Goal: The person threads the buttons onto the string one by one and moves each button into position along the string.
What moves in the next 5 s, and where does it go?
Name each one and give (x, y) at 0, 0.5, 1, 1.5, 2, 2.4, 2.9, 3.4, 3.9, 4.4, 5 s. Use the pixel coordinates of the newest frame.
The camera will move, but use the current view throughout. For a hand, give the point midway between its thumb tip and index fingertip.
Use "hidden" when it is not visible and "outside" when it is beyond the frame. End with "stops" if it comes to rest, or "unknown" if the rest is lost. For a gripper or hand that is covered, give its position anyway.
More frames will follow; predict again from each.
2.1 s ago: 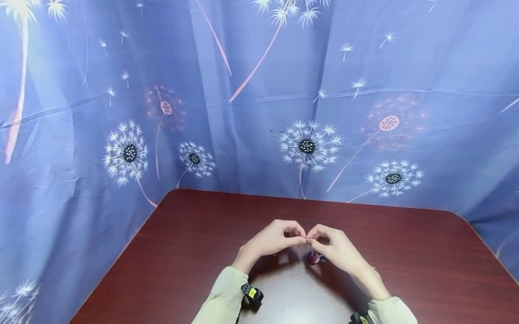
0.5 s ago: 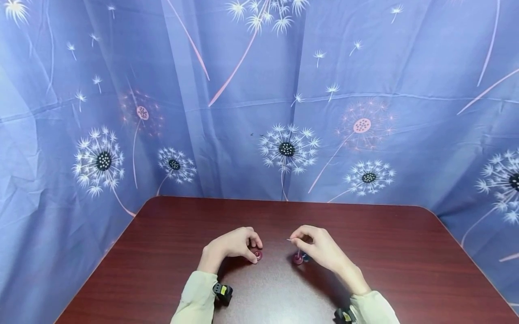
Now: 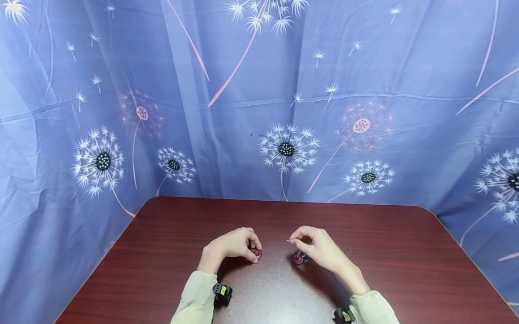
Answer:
dark red button: (257, 254) (260, 249) (267, 237) (277, 233) (285, 234) (288, 236) stops
left hand: (260, 258) (263, 250) (271, 240) (281, 236) (289, 237) (291, 238) (291, 238) (293, 239) (293, 241) (291, 239) (290, 237)

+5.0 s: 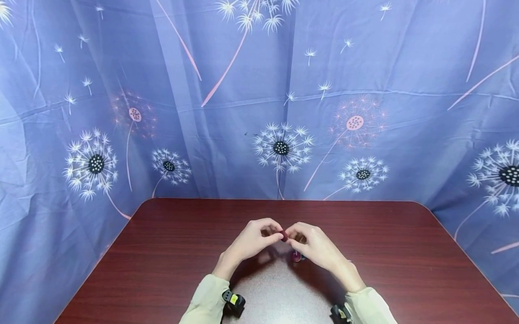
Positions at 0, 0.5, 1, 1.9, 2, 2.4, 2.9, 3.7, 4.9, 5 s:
pale pink string with threaded buttons: (297, 255) (296, 255) (296, 255) (295, 256) (294, 257) (282, 245) (284, 248) (292, 256) stops
dark red button: (285, 236) (285, 234) (285, 235) (284, 237) (284, 240) (284, 249) (287, 255) (293, 256) stops
right hand: (289, 239) (287, 237) (287, 237) (286, 239) (286, 241) (287, 250) (291, 255) (293, 244) (286, 238) (287, 237)

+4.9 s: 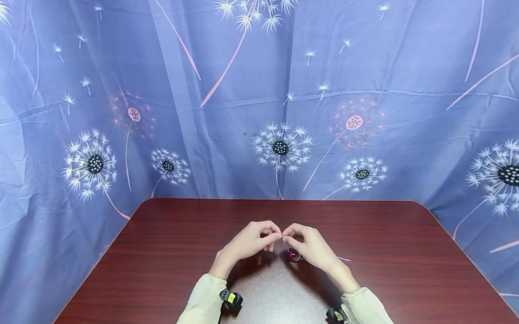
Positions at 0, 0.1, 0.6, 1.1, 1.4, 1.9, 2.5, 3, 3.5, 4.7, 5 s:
dark red button: hidden hidden (243, 257) (243, 257) (243, 257) (242, 254) (245, 251) (249, 247) (246, 245) (264, 234) (267, 234)
left hand: (283, 238) (283, 237) (276, 238) (262, 245) (253, 249) (246, 257) (247, 254) (249, 248) (250, 249) (267, 236) (270, 235)

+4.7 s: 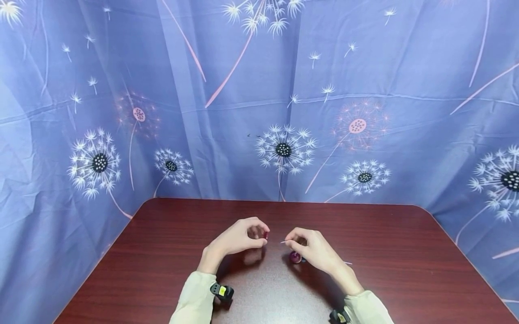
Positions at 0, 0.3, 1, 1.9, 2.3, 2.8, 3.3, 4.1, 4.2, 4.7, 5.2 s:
pale pink string with threaded buttons: (295, 255) (295, 254) (295, 254) (295, 255) (295, 256) (295, 258) (294, 258) (284, 251) (284, 251) (293, 258) (299, 258)
dark red button: (266, 236) (269, 235) (281, 238) (282, 241) (282, 240) (285, 238) (285, 240) (291, 258) stops
left hand: (269, 237) (273, 237) (283, 241) (286, 242) (286, 241) (285, 237) (283, 239) (277, 246) stops
right hand: (289, 243) (289, 241) (289, 240) (288, 244) (287, 243) (286, 243) (285, 243) (293, 258) (293, 258) (298, 254) (317, 246)

